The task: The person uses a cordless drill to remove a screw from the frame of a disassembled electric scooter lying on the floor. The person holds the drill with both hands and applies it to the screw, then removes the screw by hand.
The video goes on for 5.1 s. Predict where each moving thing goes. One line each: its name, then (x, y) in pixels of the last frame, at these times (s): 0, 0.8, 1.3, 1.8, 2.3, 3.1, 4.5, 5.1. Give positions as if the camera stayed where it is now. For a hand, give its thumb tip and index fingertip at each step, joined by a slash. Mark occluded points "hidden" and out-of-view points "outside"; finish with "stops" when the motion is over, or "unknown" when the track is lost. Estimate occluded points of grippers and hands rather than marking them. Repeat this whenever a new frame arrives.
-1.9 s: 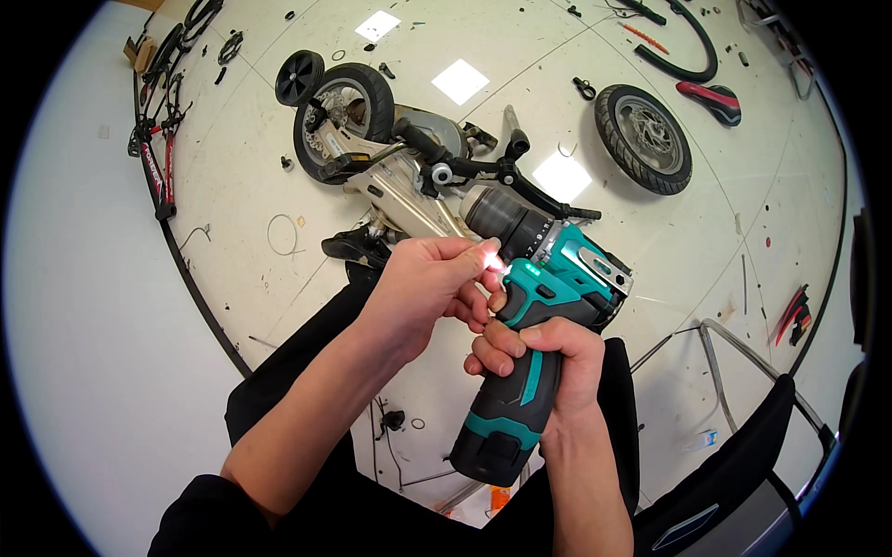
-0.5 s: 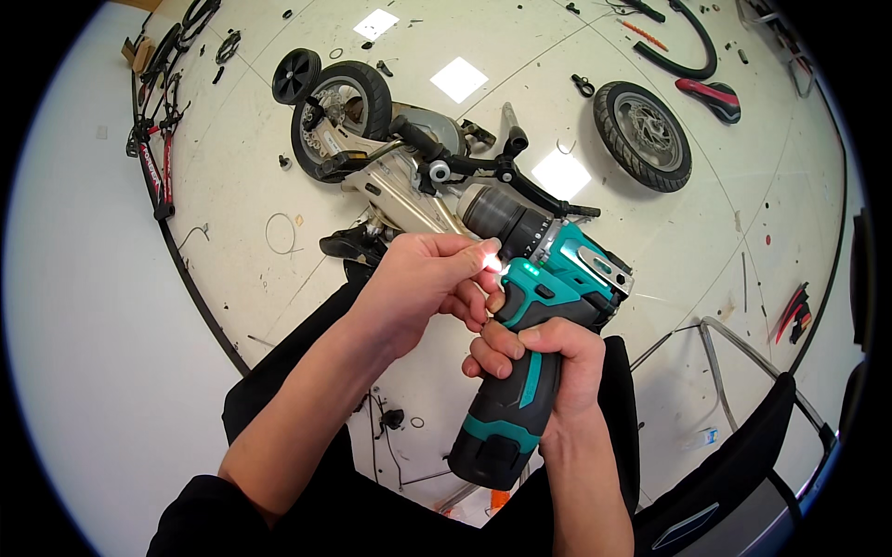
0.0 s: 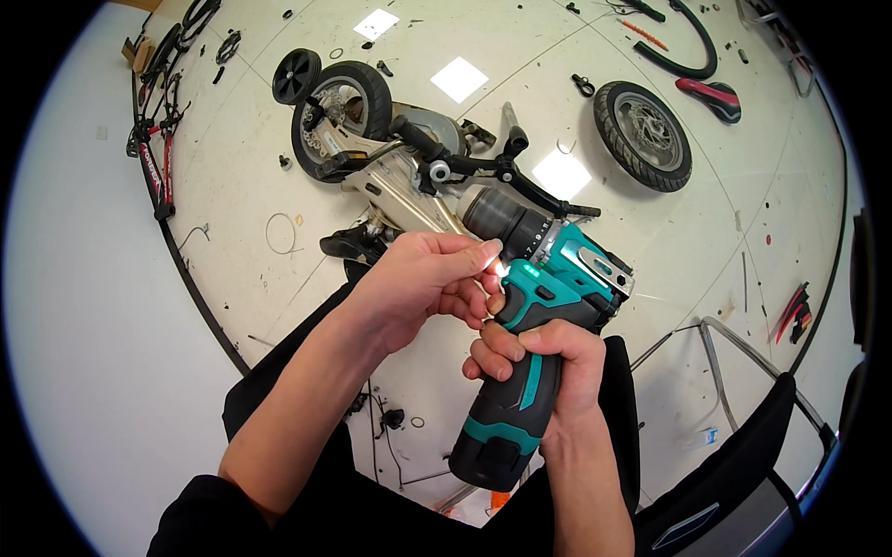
left hand: (494, 242)/(494, 281) (494, 242)/(493, 278) (491, 237)/(494, 277) (490, 232)/(494, 275) (489, 229)/(495, 271) (486, 229)/(490, 271) (474, 220)/(480, 259) (481, 230)/(488, 262)

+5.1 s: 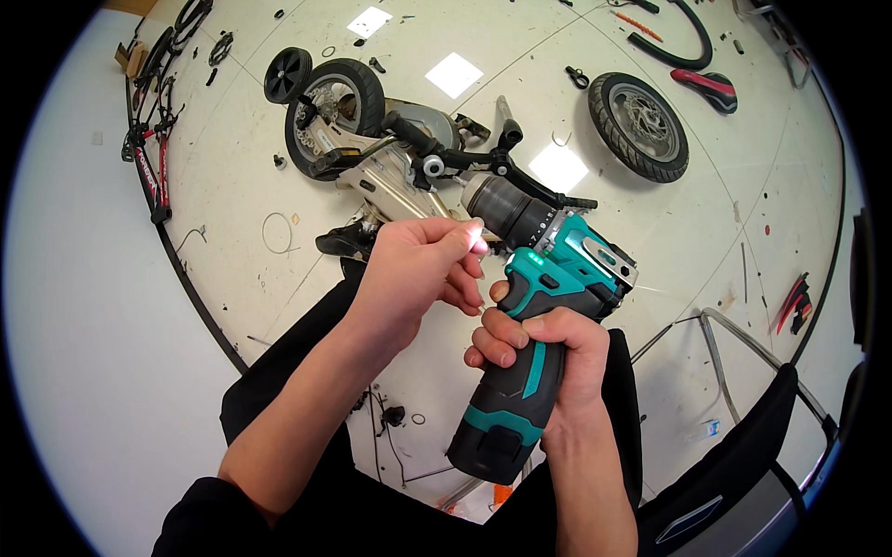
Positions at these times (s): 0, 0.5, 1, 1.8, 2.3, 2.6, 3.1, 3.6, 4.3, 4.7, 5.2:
teal and black cordless drill: (551, 288) (546, 290) (547, 291) (549, 288) (558, 285) (562, 306) (550, 311) stops
left hand: (474, 223)/(482, 255) (481, 228)/(490, 257) (484, 233)/(491, 262) (483, 236)/(488, 263) (475, 220)/(481, 245) (487, 256)/(467, 314) (402, 456)/(427, 406) (481, 395)/(477, 384) (473, 383)/(464, 379) (474, 378)/(462, 372) (493, 367)/(476, 368)
right hand: (541, 321)/(501, 292) (538, 321)/(497, 295) (538, 321)/(498, 298) (541, 320)/(499, 305) (547, 312)/(511, 294) (547, 297)/(541, 301) (531, 298)/(527, 306) (534, 299)/(527, 305) (527, 301)/(523, 307) (526, 301)/(522, 307) (533, 305)/(517, 313)

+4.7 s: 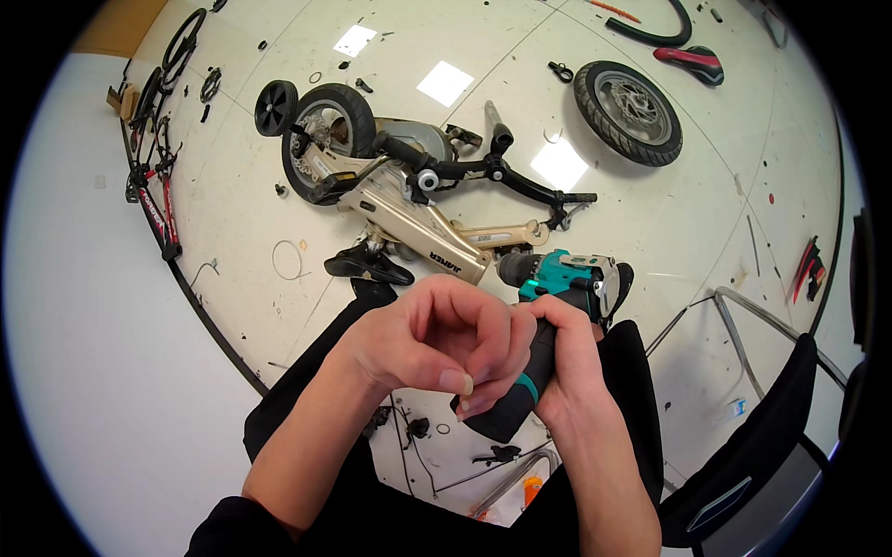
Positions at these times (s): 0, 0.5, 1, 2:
left hand: (462, 387)/(456, 381) (481, 375)/(470, 376) (480, 379)/(470, 379) (459, 405)/(463, 406)

